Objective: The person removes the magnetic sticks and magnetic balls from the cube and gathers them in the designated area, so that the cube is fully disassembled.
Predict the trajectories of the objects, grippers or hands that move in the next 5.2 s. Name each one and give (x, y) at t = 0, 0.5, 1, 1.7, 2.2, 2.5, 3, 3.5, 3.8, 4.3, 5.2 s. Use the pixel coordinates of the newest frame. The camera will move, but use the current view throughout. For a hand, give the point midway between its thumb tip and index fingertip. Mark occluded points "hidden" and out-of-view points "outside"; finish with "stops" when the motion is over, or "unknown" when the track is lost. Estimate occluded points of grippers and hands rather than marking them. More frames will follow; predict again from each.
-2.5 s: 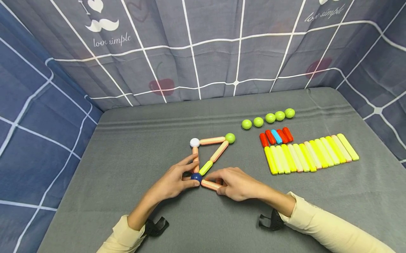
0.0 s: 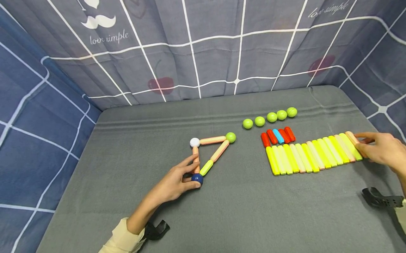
dark blue magnetic ball: (197, 180) (198, 180) (207, 191) (207, 190) (232, 197) (241, 190) (241, 188) (242, 186) (244, 186) (275, 147) (303, 110)
short yellow magnetic stick: (206, 168) (206, 168) (213, 176) (214, 175) (226, 181) (229, 178) (228, 176) stops
long peach magnetic stick: (196, 160) (196, 160) (201, 170) (201, 170) (212, 187) (219, 188) stops
long peach magnetic stick: (220, 150) (220, 150) (223, 156) (224, 155) (215, 159) (212, 160) stops
long peach magnetic stick: (213, 140) (213, 140) (214, 146) (214, 146) (200, 160) (199, 165) stops
white magnetic ball: (195, 143) (195, 143) (196, 152) (197, 151) (192, 180) (198, 186) stops
green magnetic ball: (231, 137) (231, 137) (231, 140) (231, 139) (208, 143) (200, 147) (199, 147) stops
left hand: (199, 175) (198, 176) (205, 182) (203, 169) (198, 185) stops

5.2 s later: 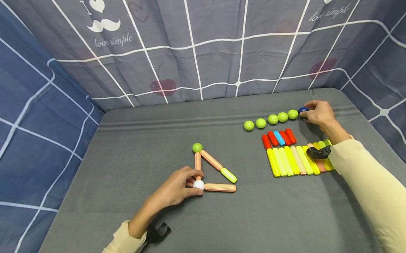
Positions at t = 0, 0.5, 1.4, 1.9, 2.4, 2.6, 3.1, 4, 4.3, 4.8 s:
short yellow magnetic stick: (228, 175) (228, 175) (228, 175) (228, 176) (229, 176) (230, 176) (256, 154) (297, 134) stops
right hand: (305, 109) (304, 108) (228, 174) (223, 177) (225, 175) (226, 175) (253, 152) (297, 130) (296, 130) (289, 132)

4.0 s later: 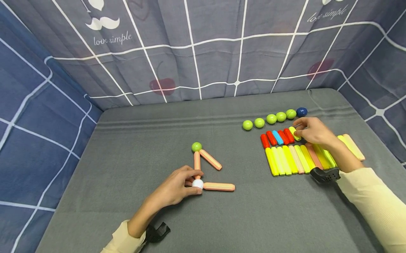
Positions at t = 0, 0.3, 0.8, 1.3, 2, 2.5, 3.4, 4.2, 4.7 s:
long peach magnetic stick: (219, 187) (219, 187) (219, 187) (219, 187) (218, 188) (228, 186) (294, 153) (336, 148) (360, 145)
right hand: (295, 129) (294, 130) (287, 131) (231, 181) (217, 192) (223, 188) (288, 147) unknown

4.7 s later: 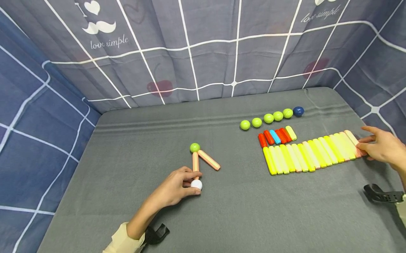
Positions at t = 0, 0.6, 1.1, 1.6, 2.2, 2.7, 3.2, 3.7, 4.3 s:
long peach magnetic stick: (209, 160) (209, 160) (209, 160) (209, 159) (209, 159) (212, 165) (238, 160) (260, 160) (263, 160)
green magnetic ball: (195, 148) (195, 148) (195, 148) (195, 148) (195, 148) (195, 148) (195, 148) (195, 148) (185, 152)
left hand: (200, 185) (199, 185) (200, 185) (200, 185) (200, 185) (200, 184) (200, 185) (199, 183) (196, 177)
right hand: (367, 136) (354, 131) (250, 155) (204, 161) (206, 160) (208, 164) (234, 156) (257, 154) (259, 153)

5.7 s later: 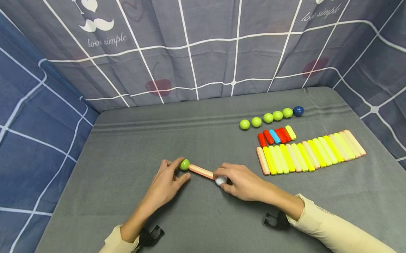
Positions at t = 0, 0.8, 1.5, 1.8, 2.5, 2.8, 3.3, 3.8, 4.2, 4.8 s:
long peach magnetic stick: (202, 171) (208, 176) (209, 175) (209, 175) (209, 175) (209, 175) (208, 176) (207, 178) (220, 175) (249, 162)
white magnetic ball: (221, 180) (229, 176) (236, 150) (233, 130) (235, 127) stops
green magnetic ball: (185, 164) (188, 176) stops
left hand: (185, 168) (189, 176) stops
right hand: (216, 185) (223, 179) (233, 152) (231, 130) (231, 124) (225, 129) (204, 178) (202, 181) (214, 174) (243, 158)

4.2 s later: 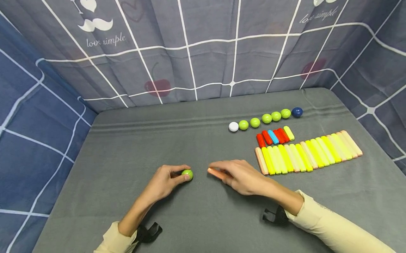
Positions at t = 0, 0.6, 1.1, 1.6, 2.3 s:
long peach magnetic stick: (219, 175) (248, 162) (253, 161) stops
green magnetic ball: (187, 175) (187, 175) (188, 175) (188, 176) (216, 129)
left hand: (189, 175) (188, 176) (189, 176) (188, 175) (215, 128)
right hand: (213, 175) (242, 158) (247, 160) stops

